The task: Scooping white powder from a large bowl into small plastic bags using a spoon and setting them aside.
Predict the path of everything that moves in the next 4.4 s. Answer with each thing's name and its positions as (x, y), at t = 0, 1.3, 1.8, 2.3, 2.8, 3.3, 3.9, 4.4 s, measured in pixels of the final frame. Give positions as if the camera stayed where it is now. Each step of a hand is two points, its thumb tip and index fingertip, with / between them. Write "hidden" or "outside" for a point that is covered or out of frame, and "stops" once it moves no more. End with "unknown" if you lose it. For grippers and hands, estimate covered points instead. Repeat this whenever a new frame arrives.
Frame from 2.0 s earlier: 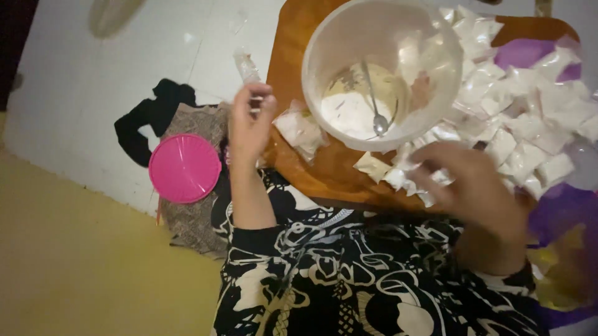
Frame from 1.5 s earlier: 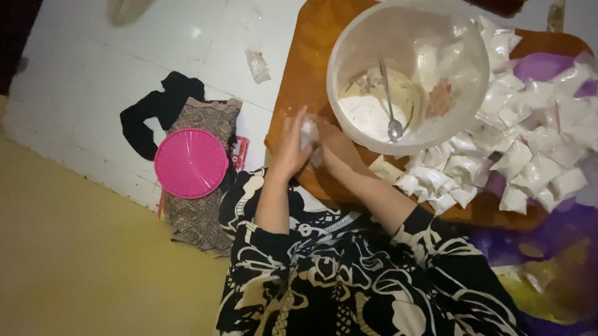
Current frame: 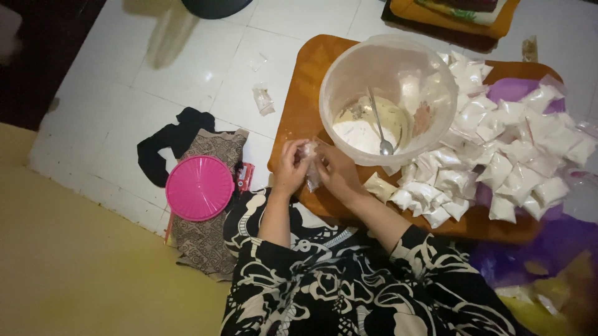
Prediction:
small clear plastic bag: (309, 153) (361, 66) (394, 77) (388, 82) (381, 83) (387, 90) (382, 88) (382, 87)
stack of empty plastic bags: (312, 174) (340, 170) stops
left hand: (314, 157)/(309, 142) (368, 65)/(350, 46) (397, 80)/(390, 65) (389, 92)/(383, 76) (380, 96)/(372, 85) (378, 96)/(362, 86) (372, 95)/(355, 89) (378, 110)/(384, 62)
right hand: (314, 157)/(314, 152) (381, 102)/(387, 88) (397, 89)/(397, 93) (386, 97)/(390, 95) (385, 104)/(389, 101) (399, 96)/(394, 94) (397, 101)/(384, 98) (397, 115)/(378, 103)

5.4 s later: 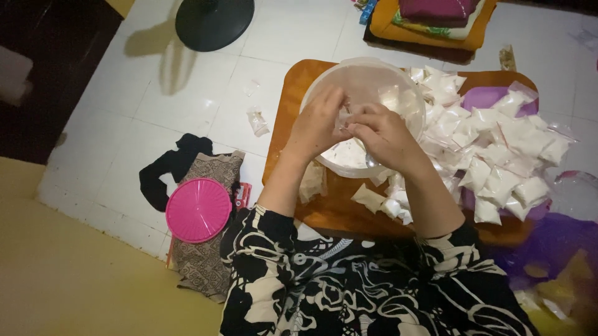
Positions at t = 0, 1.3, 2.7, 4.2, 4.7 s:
small clear plastic bag: (344, 116) (351, 114) (340, 104) (329, 104) (326, 105)
long metal spoon: (368, 157) (368, 157) (368, 157) (344, 108) (353, 107)
left hand: (352, 130)/(344, 105) (358, 131)/(355, 102) (353, 114)/(336, 97) (341, 113)/(329, 100) (342, 112)/(330, 96)
right hand: (353, 127)/(345, 133) (364, 113)/(355, 133) (360, 106)/(359, 106) (356, 90)/(365, 86) (353, 121)/(368, 132)

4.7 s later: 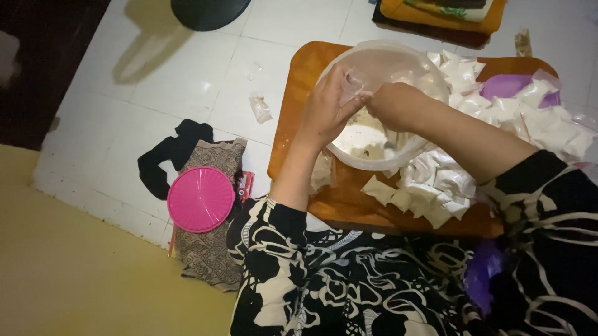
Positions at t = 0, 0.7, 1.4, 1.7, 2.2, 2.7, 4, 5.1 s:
long metal spoon: (388, 86) (404, 83) (368, 122) (356, 135) (390, 88) (429, 69) (380, 94) hidden
left hand: (370, 94)/(354, 77) (374, 95)/(357, 71) (375, 94)/(358, 78) (371, 93)/(354, 70) (375, 92)/(358, 65) (380, 95)/(359, 72) (377, 98)/(355, 82) (371, 90)/(356, 73)
right hand: (372, 107)/(387, 119) (440, 59)/(436, 56) (369, 97)/(371, 89) (365, 116)/(362, 119) (423, 66)/(422, 61) (476, 51)/(468, 46) (407, 96)/(395, 90) (383, 115)/(389, 121)

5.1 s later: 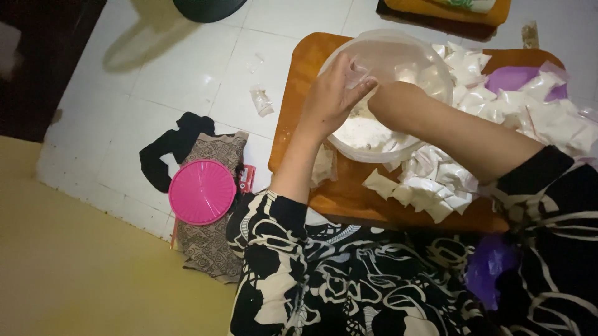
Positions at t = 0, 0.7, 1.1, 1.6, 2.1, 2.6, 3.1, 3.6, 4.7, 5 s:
long metal spoon: hidden (389, 78) (433, 43) (422, 50) (413, 45) hidden hidden hidden (444, 44) (437, 48)
left hand: (375, 82)/(359, 65) (372, 83)/(359, 60) (380, 86)/(359, 72) (383, 91)/(358, 76) (377, 83)/(361, 55) (371, 82)/(357, 60) (370, 83)/(355, 65) (372, 84)/(357, 61) (383, 92)/(360, 76) (383, 93)/(358, 80)
right hand: (386, 109)/(392, 115) (420, 53)/(417, 50) (496, 6)/(494, 14) (474, 22)/(479, 13) (467, 36)/(465, 47) (371, 83)/(388, 95) (366, 86)/(370, 92) (367, 120)/(362, 120) (515, 7)/(507, 9) (503, 16)/(496, 14)

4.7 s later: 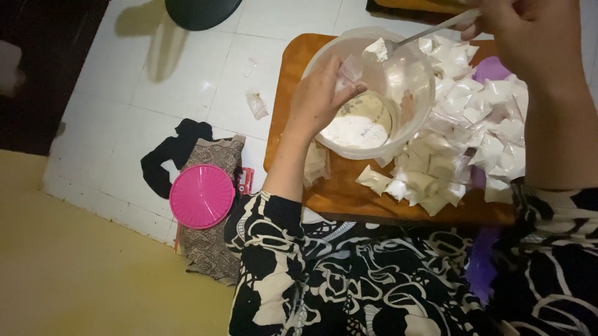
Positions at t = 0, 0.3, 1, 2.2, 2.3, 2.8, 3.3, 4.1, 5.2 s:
small clear plastic bag: (349, 72) (351, 72) (348, 75) (336, 63) (335, 62) (336, 66) (337, 66) (346, 67) (332, 65)
long metal spoon: (422, 35) (415, 39) (361, 75) (341, 125) (340, 127) (340, 121) (340, 115) (414, 29) (367, 50)
left hand: (366, 86)/(343, 71) (366, 86)/(341, 75) (363, 85)/(344, 68) (353, 74)/(339, 57) (349, 74)/(339, 52) (353, 78)/(336, 58) (352, 79)/(340, 60) (362, 82)/(341, 62) (349, 68)/(339, 60)
right hand: outside (477, 4)/(470, 2) (391, 81)/(382, 78) (359, 94)/(357, 100) (356, 115)/(359, 119) (364, 82)/(383, 104) (350, 98)/(353, 106) (473, 3)/outside (418, 51)/(413, 66)

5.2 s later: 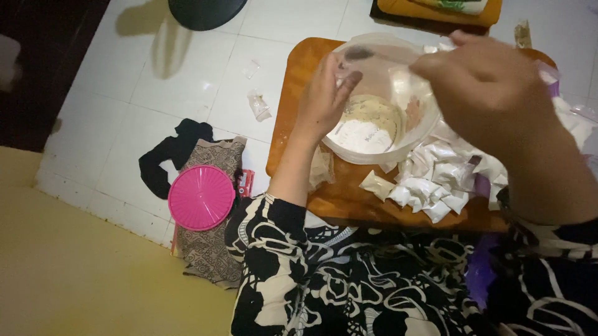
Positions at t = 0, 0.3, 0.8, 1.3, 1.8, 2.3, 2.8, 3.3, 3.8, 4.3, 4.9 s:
small clear plastic bag: (341, 70) (334, 66) (339, 66) (340, 68) (339, 66) (338, 66) (345, 68) (353, 72) (353, 76) (347, 75) (347, 73)
long metal spoon: (378, 56) (394, 85) hidden hidden hidden (363, 79) (420, 55) (433, 39) (396, 61) (392, 57) (386, 78)
left hand: (359, 73)/(348, 66) (341, 68)/(344, 47) (349, 72)/(343, 54) (352, 75)/(344, 55) (352, 75)/(345, 61) (352, 76)/(343, 59) (360, 77)/(349, 57) (367, 86)/(348, 69) (368, 87)/(349, 68) (361, 79)/(352, 59) (367, 77)/(342, 75)
right hand: (430, 58)/(424, 73) (426, 82)/(401, 70) (368, 98)/(370, 99) (360, 95)/(358, 102) (372, 114)/(378, 121) (378, 74)/(371, 68) (467, 39)/(462, 23) (487, 16)/(480, 24) (424, 45)/(429, 24) (441, 54)/(438, 73) (413, 75)/(404, 71)

